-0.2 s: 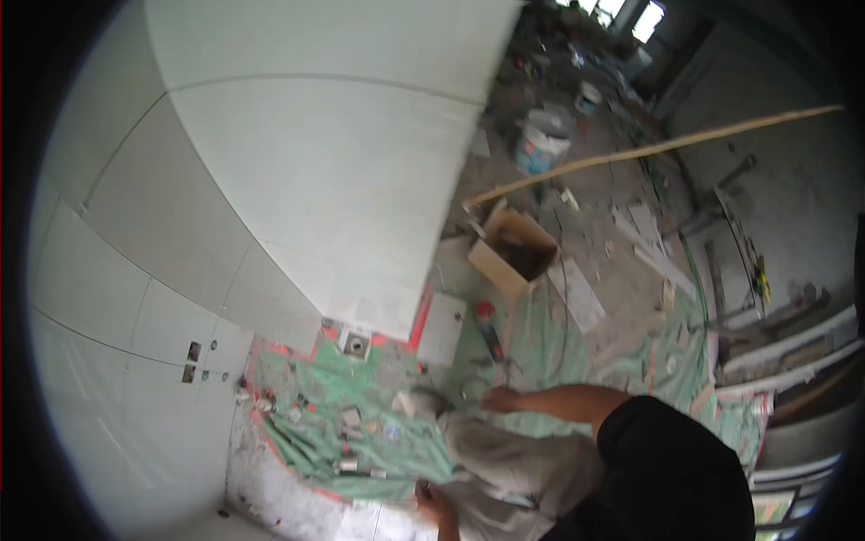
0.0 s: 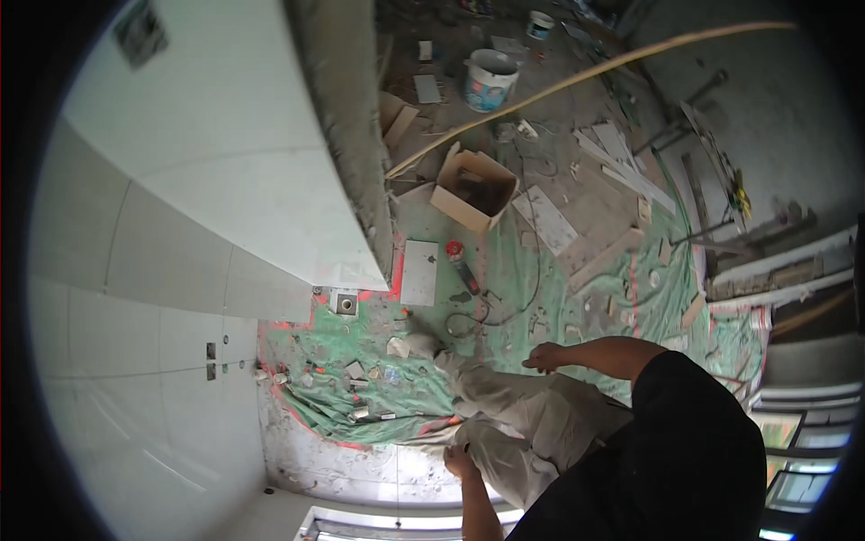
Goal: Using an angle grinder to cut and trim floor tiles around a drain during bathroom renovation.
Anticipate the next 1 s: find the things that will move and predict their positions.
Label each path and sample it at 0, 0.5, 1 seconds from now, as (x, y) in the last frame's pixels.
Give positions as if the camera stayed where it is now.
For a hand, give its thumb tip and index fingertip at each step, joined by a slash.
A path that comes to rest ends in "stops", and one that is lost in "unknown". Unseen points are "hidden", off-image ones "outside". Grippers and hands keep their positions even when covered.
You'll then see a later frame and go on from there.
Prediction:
small dark marker pen: (465, 448) (451, 477) (552, 341)
left hand: (456, 442)/(448, 439) (449, 465)/(442, 462) (562, 335)/(546, 332)
right hand: (524, 363)/(535, 367) (606, 383)/(602, 383) (638, 338)/(635, 344)

